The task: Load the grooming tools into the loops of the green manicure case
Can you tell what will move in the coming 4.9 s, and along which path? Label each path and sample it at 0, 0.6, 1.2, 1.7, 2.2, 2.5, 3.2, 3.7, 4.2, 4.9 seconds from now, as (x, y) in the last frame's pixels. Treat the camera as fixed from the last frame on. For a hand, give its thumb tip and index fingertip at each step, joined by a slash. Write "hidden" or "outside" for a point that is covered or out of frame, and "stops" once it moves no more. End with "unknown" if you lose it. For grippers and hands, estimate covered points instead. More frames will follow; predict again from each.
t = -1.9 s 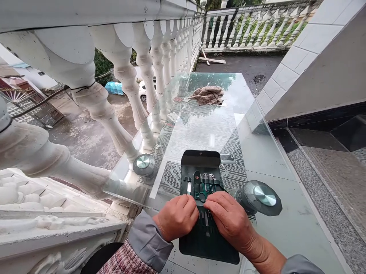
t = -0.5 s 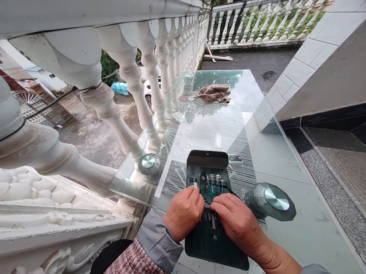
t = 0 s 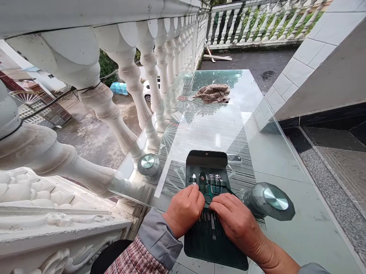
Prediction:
small green-handled scissors: hidden (230, 166) (236, 166) (218, 179) (193, 198) (190, 197) (190, 200) (190, 194) (190, 188) (191, 188)
left hand: (201, 197)/(201, 196) (218, 234)/(220, 224) (215, 224)/(219, 216) (212, 206)/(207, 184) (193, 189)/(193, 189) (188, 194)/(188, 191) (180, 188)/(179, 177) (184, 192)/(183, 180) stops
right hand: (218, 208)/(209, 211) (231, 169)/(228, 166) (247, 172)/(247, 176) (237, 196)/(238, 205) (200, 209)/(192, 200) (198, 207)/(192, 206) (195, 210)/(194, 214) (194, 200)/(194, 206) (196, 195)/(198, 200) (202, 194)/(201, 192)

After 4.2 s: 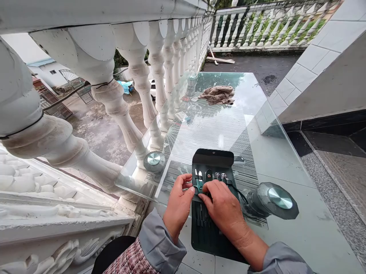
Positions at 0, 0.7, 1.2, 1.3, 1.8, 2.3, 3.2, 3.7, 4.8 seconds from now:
left hand: (193, 188)/(192, 177) (193, 188)/(193, 177) (205, 197)/(208, 205) (204, 196)/(206, 205) (191, 186)/(196, 189) (193, 188)/(196, 186) (232, 212)/(233, 208) (227, 208)/(226, 204) (221, 204)/(222, 197)
right hand: (204, 191)/(206, 196) (209, 190)/(208, 188) (207, 191)/(200, 185) (207, 191)/(200, 185) (219, 184)/(213, 175) (213, 200)/(204, 195) (236, 193)/(237, 191) (231, 195)/(234, 189) (230, 196)/(219, 187)

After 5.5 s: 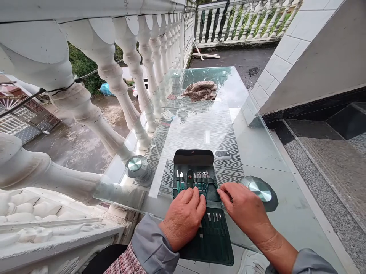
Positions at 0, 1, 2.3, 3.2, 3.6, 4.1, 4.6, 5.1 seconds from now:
green cuticle nipper: (214, 184) (214, 184) (214, 184) (214, 184) (214, 184) (214, 184) (217, 195) (218, 193)
left hand: (199, 207)/(204, 197) (203, 210)/(206, 198) (202, 207)/(207, 196) (163, 179)/(163, 171) (168, 182)/(169, 174) (174, 186)/(177, 179) (173, 185)/(175, 179) (172, 184)/(174, 179)
right hand: (221, 188)/(223, 196) (213, 184)/(207, 173) (212, 183)/(206, 170) (241, 189)/(235, 180) (233, 194)/(228, 188) (230, 199)/(225, 192) (229, 198)/(224, 193) (226, 195)/(222, 193)

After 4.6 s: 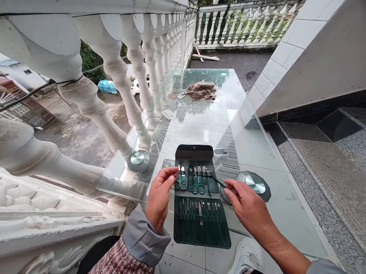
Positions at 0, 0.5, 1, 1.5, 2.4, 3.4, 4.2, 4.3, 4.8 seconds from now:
green cuticle nipper: (218, 183) (218, 182) (219, 188) (240, 182) (227, 183) (240, 175) (252, 172) stops
right hand: (227, 188)/(223, 184) (225, 186)/(221, 185) (227, 194)/(224, 195) (250, 191)/(248, 192) (238, 192)/(235, 193) (248, 183)/(242, 179) (213, 176)/(211, 174) (208, 172)/(208, 172) (204, 160)/(205, 165)

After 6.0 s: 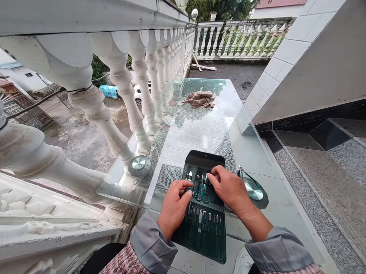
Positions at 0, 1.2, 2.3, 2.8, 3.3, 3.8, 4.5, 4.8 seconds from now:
small green nail clipper: (206, 182) hidden (250, 179) stops
green-handled pointed scissors: (202, 193) (202, 193) (213, 199) (224, 200) (243, 195) (234, 182) (244, 183) (245, 184)
left hand: (190, 193)/(194, 186) (194, 198)/(197, 199) (193, 200)/(195, 198) (193, 199)/(195, 195) (192, 198)/(196, 193) (193, 198)/(196, 194) (193, 198)/(195, 196) (188, 195)/(191, 198)
right hand: (210, 174)/(213, 176) (226, 175)/(227, 179) (221, 204)/(220, 210) (236, 204)/(232, 207) (251, 204)/(250, 211) (237, 181)/(236, 188) (251, 186)/(239, 177) (222, 190)/(212, 184)

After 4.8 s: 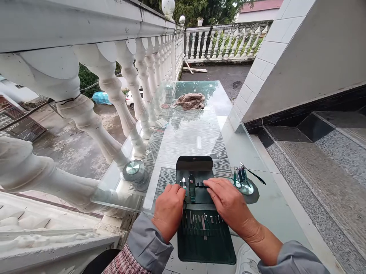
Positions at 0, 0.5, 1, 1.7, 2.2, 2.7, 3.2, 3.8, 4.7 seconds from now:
small green-handled scissors: (181, 184) (181, 184) (181, 184) (181, 184) (181, 184) (181, 184) (181, 184) (179, 191) (174, 208)
large dark green nail clipper: (192, 190) (192, 190) (191, 192) (190, 189) (186, 184) (224, 176) (228, 178) stops
left hand: (181, 196)/(184, 198) (181, 199)/(178, 201) (181, 200)/(179, 202) (180, 200)/(179, 202) (179, 199)/(179, 203) (180, 203)/(179, 202) (182, 208)/(179, 204) (180, 209)/(177, 205) (165, 209)/(169, 211)
right hand: (211, 188)/(202, 183) (193, 198)/(194, 196) (197, 204)/(197, 198) (192, 174)/(189, 176) (185, 180)/(187, 178) (225, 163)/(226, 165) (205, 180)/(202, 177) (186, 196)/(184, 202) (181, 212)/(176, 214)

